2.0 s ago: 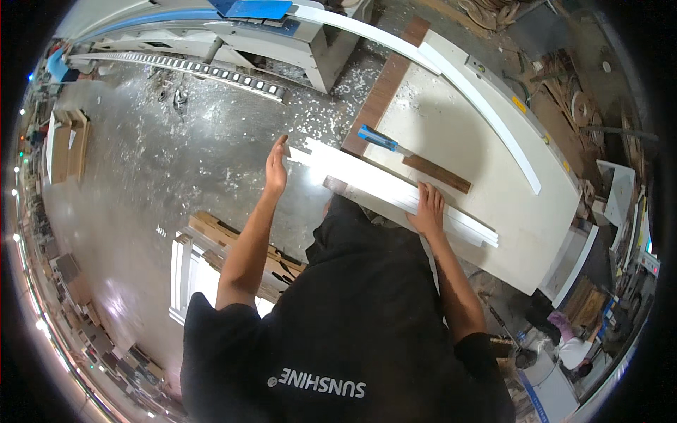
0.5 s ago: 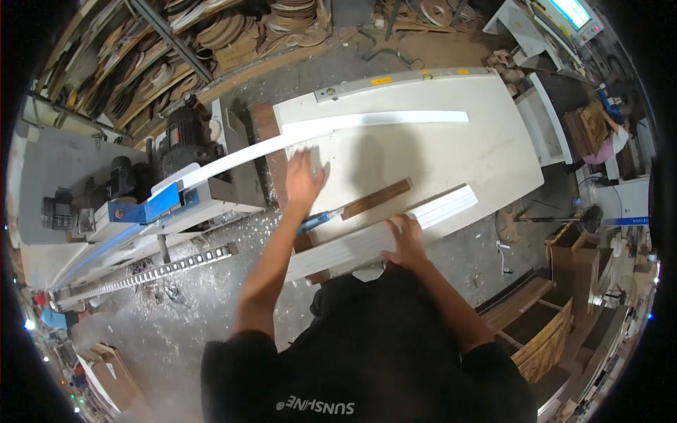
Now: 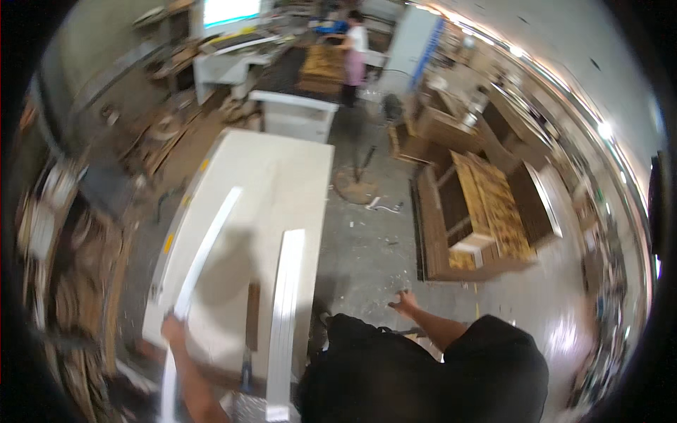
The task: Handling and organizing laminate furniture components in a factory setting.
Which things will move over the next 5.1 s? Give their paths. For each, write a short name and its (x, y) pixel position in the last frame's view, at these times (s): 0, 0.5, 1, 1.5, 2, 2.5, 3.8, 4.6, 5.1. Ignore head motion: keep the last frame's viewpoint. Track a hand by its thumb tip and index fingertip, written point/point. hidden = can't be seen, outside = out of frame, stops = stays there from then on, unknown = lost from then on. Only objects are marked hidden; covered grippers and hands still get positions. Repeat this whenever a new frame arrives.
stack of white laminate strips: (285, 317) (285, 317) (285, 317) (285, 317) (285, 317) (289, 339) (283, 326) (284, 319) (287, 325)
pair of white laminate strips: (184, 301) (178, 312) (162, 229) (198, 349) (258, 327) (271, 334) (271, 323) hidden hidden
single white laminate strip: hidden hidden hidden (167, 390) (167, 390) (167, 390) (167, 390) (159, 337) (201, 308)
left hand: (184, 320)/(173, 315) (180, 353)/(163, 352) (177, 306)/(148, 304) (185, 343)/(188, 336) (260, 367)/(242, 371) (275, 343)/(261, 347) (262, 420)/(257, 420) (158, 338)/(155, 336) (209, 332)/(197, 327)
right hand: (387, 305)/(396, 294) (384, 303)/(393, 295) (294, 296)/(294, 273) (245, 338)/(230, 323) (269, 291)/(253, 293) (284, 282)/(268, 277) (286, 234)/(282, 219) (347, 275)/(343, 256) (298, 318)/(275, 318)

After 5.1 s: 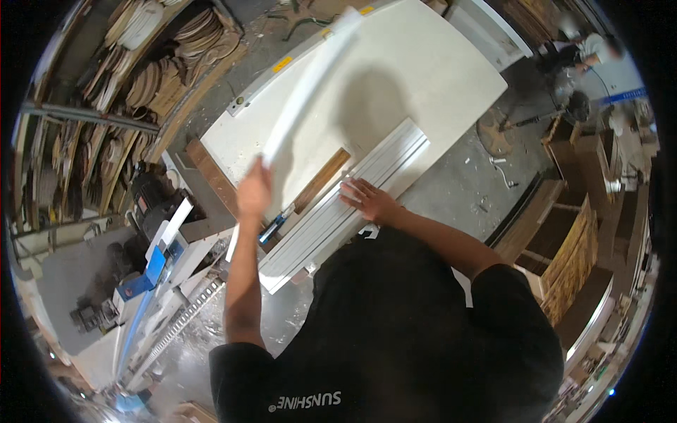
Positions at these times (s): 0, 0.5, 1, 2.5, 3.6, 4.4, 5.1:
stack of white laminate strips: (344, 208) (338, 211) (336, 207) (330, 210) (309, 230) stops
single white laminate strip: (275, 143) (322, 200) hidden hidden hidden hidden hidden
flat brown wooden block: (322, 180) (322, 180) (326, 171) (260, 267) (263, 268) (262, 266) (246, 270)
left hand: (267, 169)/(258, 157) (314, 208)/(310, 203) (322, 184)/(313, 170) (267, 283)/(270, 274) (267, 285)/(266, 272) (267, 284)/(268, 271) (254, 283)/(261, 274)
right hand: (359, 211)/(339, 196) (360, 206)/(337, 178) (371, 203)/(337, 172) (364, 202)/(335, 170) (293, 271)/(262, 250) stops

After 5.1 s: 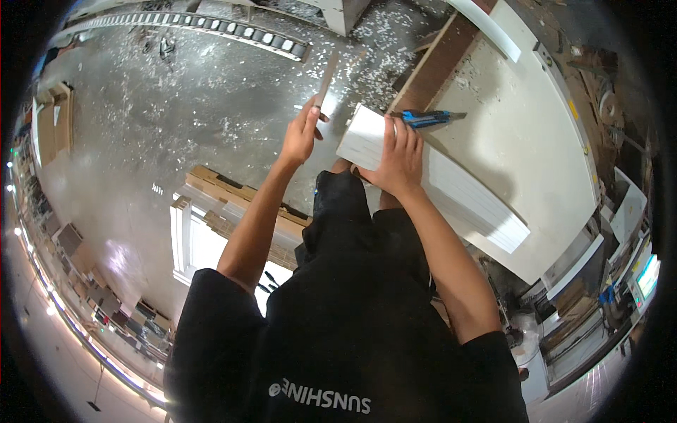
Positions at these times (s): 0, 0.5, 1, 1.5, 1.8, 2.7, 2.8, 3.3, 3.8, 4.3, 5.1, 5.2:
stack of white laminate strips: (437, 176) (452, 182) (436, 177) (420, 167) (416, 168) (415, 165) (415, 166) (415, 166) (416, 165) (418, 166) stops
flat brown wooden block: (325, 84) (432, 96) (488, 164) stops
blue utility knife: (428, 118) (428, 118) (421, 118) (326, 126) (343, 158) (349, 155) (353, 143) (353, 142) (356, 141) (353, 143) (361, 127) (364, 123)
left hand: (318, 108)/(326, 105) (414, 122)/(414, 89) (457, 122)/(454, 114) (317, 134)/(323, 123) (333, 162)/(343, 150) (338, 156)/(349, 147) (344, 143)/(354, 134) (342, 142)/(354, 132) (345, 141)/(355, 132) (343, 143)/(351, 135) (350, 127)/(359, 118) (354, 123)/(362, 111)

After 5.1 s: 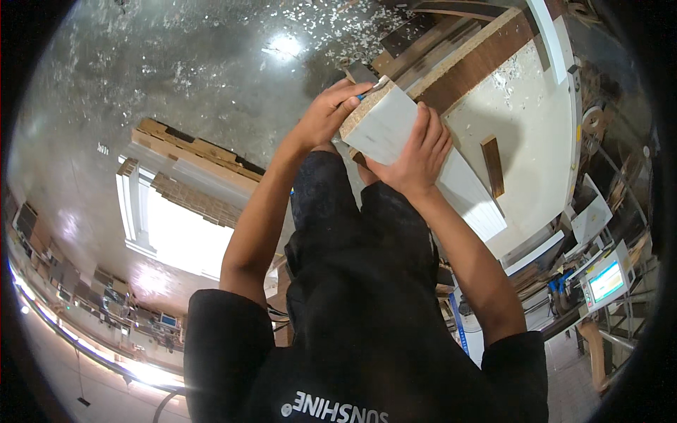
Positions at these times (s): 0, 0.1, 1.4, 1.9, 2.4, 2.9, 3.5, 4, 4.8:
stack of white laminate strips: (441, 167) (442, 170) (458, 193) (438, 171) (448, 184) (460, 172) (466, 164) (457, 166) (455, 177)
blue utility knife: (363, 95) (368, 91) (486, 111) stops
left hand: (359, 99)/(370, 88) (366, 95)/(375, 81) (485, 104)/(503, 85) (388, 182)/(385, 165) (458, 199)/(434, 165) (474, 190)/(446, 162) (474, 177)/(443, 151) (469, 173)/(440, 149) (422, 167)/(395, 137)
right hand: (373, 147)/(422, 103) (375, 145)/(423, 102) (378, 162)/(435, 119) (428, 191)/(468, 158) (461, 218)/(442, 182) (478, 192)/(463, 176) (480, 191)/(469, 168) (468, 198)/(481, 181) (466, 203)/(481, 187)

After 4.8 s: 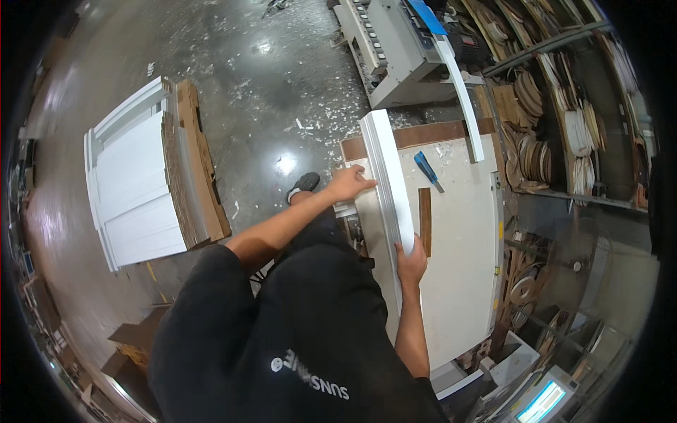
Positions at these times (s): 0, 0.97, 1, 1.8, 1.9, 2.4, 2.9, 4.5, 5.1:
stack of white laminate strips: (395, 211) (421, 217) (419, 216) (400, 211) (400, 210) (406, 213) (384, 233) (379, 213) (394, 219)
left hand: (375, 185)/(362, 171) (347, 137)/(353, 106) (346, 137)/(353, 106) (337, 145)/(346, 119) (338, 145)/(348, 120) (345, 132)/(358, 109) (368, 180)/(386, 176) (354, 161)/(376, 158) (385, 175)/(387, 176)
right hand: (397, 242)/(413, 233) (422, 246)/(434, 238) (420, 243)/(432, 236) (391, 235)/(411, 221) (392, 234)/(411, 220) (399, 247)/(416, 235) (393, 285)/(414, 267) (386, 246)/(399, 234) (390, 262)/(410, 251)

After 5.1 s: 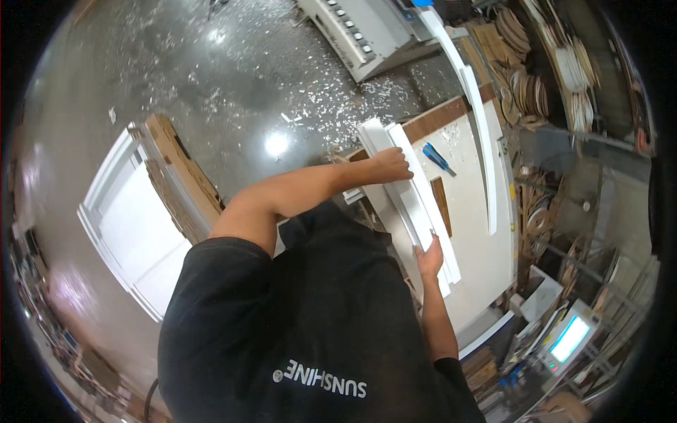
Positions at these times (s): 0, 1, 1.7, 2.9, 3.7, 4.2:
stack of white laminate strips: (414, 211) (403, 216) (386, 203) (191, 147) (159, 141) (159, 157)
left hand: (397, 173)/(399, 173) (374, 138)/(358, 127) (334, 130)/(316, 118) (131, 202)/(131, 199) (123, 182)/(119, 184) (127, 195)/(126, 198)
right hand: (417, 248)/(433, 234) (438, 284)/(442, 283) (432, 269)/(429, 264) (301, 67)/(312, 64) (218, 85)/(229, 83) (202, 112)/(213, 107)

